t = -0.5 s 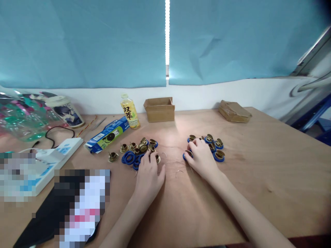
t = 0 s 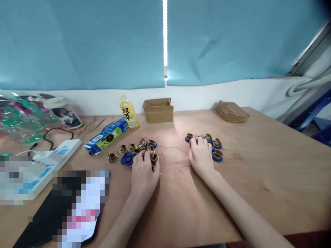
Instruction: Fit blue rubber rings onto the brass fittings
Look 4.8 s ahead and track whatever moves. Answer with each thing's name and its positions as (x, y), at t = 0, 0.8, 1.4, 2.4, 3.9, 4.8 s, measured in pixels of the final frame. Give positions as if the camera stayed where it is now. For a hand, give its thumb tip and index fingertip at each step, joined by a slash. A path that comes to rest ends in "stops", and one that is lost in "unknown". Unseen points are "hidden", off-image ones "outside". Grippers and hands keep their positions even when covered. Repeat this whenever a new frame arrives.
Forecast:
brass fitting: (154, 158) (155, 160) (158, 156) (153, 155) (161, 157) (161, 157)
left hand: (156, 160)/(154, 154) (152, 159)/(154, 155) (152, 152)/(146, 148) (156, 158)/(153, 150) (163, 165)/(161, 152) (163, 164)/(161, 152)
right hand: (194, 149)/(191, 146) (171, 163)/(168, 163) (158, 178)/(162, 173) (162, 187)/(169, 176) (173, 184)/(173, 175) (173, 188)/(175, 181)

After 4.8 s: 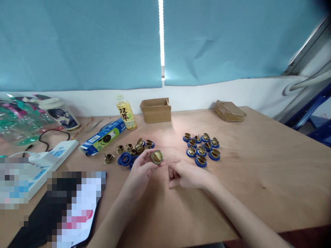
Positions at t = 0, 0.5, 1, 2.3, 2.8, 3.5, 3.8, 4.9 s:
brass fitting: (157, 157) (157, 157) (158, 157) (156, 158) (157, 158) (163, 161) (164, 160) (167, 161)
left hand: (160, 164)/(158, 151) (160, 164)/(158, 152) (159, 164)/(157, 152) (159, 164)/(157, 152) (159, 164)/(157, 152) (162, 158)/(164, 154) (163, 156)/(164, 153) (166, 160)/(166, 157)
right hand: (170, 188)/(172, 181) (169, 188)/(172, 178) (168, 190)/(173, 177) (170, 188)/(173, 180) (168, 184)/(178, 182) (169, 160)/(177, 169) (170, 156)/(176, 168) (171, 153)/(172, 161)

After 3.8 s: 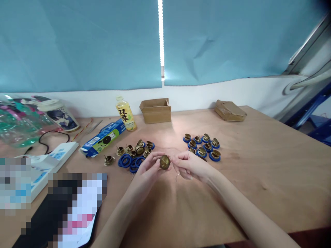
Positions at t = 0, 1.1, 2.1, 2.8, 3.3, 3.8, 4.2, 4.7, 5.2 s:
left hand: (164, 159)/(165, 155) (167, 162)/(167, 159) (168, 168)/(161, 157) (167, 167)/(160, 157) (166, 167)/(160, 161) (167, 168)/(160, 165) (164, 161)/(161, 161) (166, 160)/(164, 159) (167, 161)/(165, 155)
right hand: (170, 158)/(177, 170) (172, 154)/(173, 163) (172, 160)/(176, 165) (169, 165)/(174, 170) (169, 166)/(174, 172) (171, 164)/(176, 172) (171, 162)/(170, 167) (170, 160)/(171, 157) (171, 160)/(168, 161)

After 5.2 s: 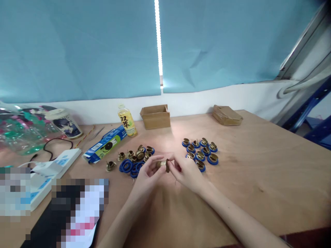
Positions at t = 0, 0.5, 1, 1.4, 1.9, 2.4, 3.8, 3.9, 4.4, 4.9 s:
brass fitting: (166, 165) (164, 166) (161, 163) (165, 168) (181, 155) (179, 149) (166, 174) stops
blue rubber ring: hidden hidden hidden hidden hidden hidden (147, 163) (150, 163) (158, 161) (164, 170)
left hand: (166, 165)/(165, 159) (163, 162)/(162, 157) (165, 166)/(161, 157) (168, 172)/(169, 161) (158, 170)/(156, 161) (152, 169)/(149, 161) (151, 162)/(148, 155) (155, 162)/(152, 155) (160, 165)/(161, 154) (166, 172)/(166, 158)
right hand: (170, 164)/(168, 166) (169, 165)/(166, 165) (172, 165)/(169, 163) (169, 164)/(170, 168) (183, 150)/(183, 155) (183, 146)/(182, 149) (167, 169)/(168, 173) (167, 169)/(168, 174) (173, 171)/(168, 171) (177, 166)/(171, 165)

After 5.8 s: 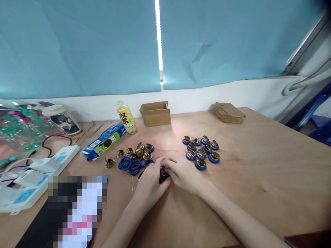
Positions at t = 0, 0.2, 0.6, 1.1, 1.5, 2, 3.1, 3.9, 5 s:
brass fitting: (164, 172) (165, 166) (164, 167) (165, 162) (166, 164) (165, 167) (164, 159) stops
blue rubber ring: (163, 173) (165, 165) (164, 166) (165, 162) (165, 163) (165, 167) (164, 160) stops
left hand: (166, 175)/(167, 160) (168, 172)/(166, 156) (165, 160)/(168, 158) (163, 161)/(166, 156) (163, 162)/(166, 157) (163, 163)/(165, 162) (165, 164)/(167, 158) (168, 165)/(168, 160) (162, 163)/(168, 157)
right hand: (168, 169)/(162, 170) (170, 163)/(164, 164) (169, 163)/(163, 165) (172, 158)/(168, 156) (170, 161)/(164, 165) (171, 163)/(174, 173) (173, 163)/(166, 157) (170, 163)/(168, 156) (170, 159)/(166, 156)

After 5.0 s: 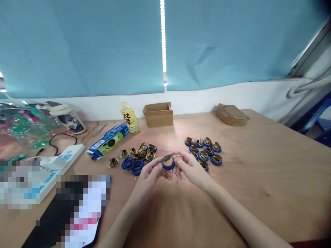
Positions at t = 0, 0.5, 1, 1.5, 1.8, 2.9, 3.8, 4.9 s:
brass fitting: (168, 161) (168, 161) (169, 164) (190, 140) (184, 148) stops
blue rubber ring: (168, 163) (168, 162) (168, 165) (189, 141) (184, 149) stops
blue rubber ring: hidden hidden (150, 165) (150, 165) (150, 165) (150, 165) (151, 159) (138, 159)
left hand: (165, 164)/(171, 158) (166, 164)/(169, 158) (168, 167)/(170, 161) (171, 175)/(175, 172) (178, 181)/(183, 179) (153, 165)/(150, 160) (150, 161)/(153, 152) (146, 152)/(142, 151)
right hand: (172, 160)/(168, 157) (173, 158)/(168, 157) (174, 165)/(170, 165) (195, 139)/(193, 141) (188, 146)/(186, 149) (172, 163)/(171, 166) (169, 168)/(168, 170) (150, 190)/(144, 175)

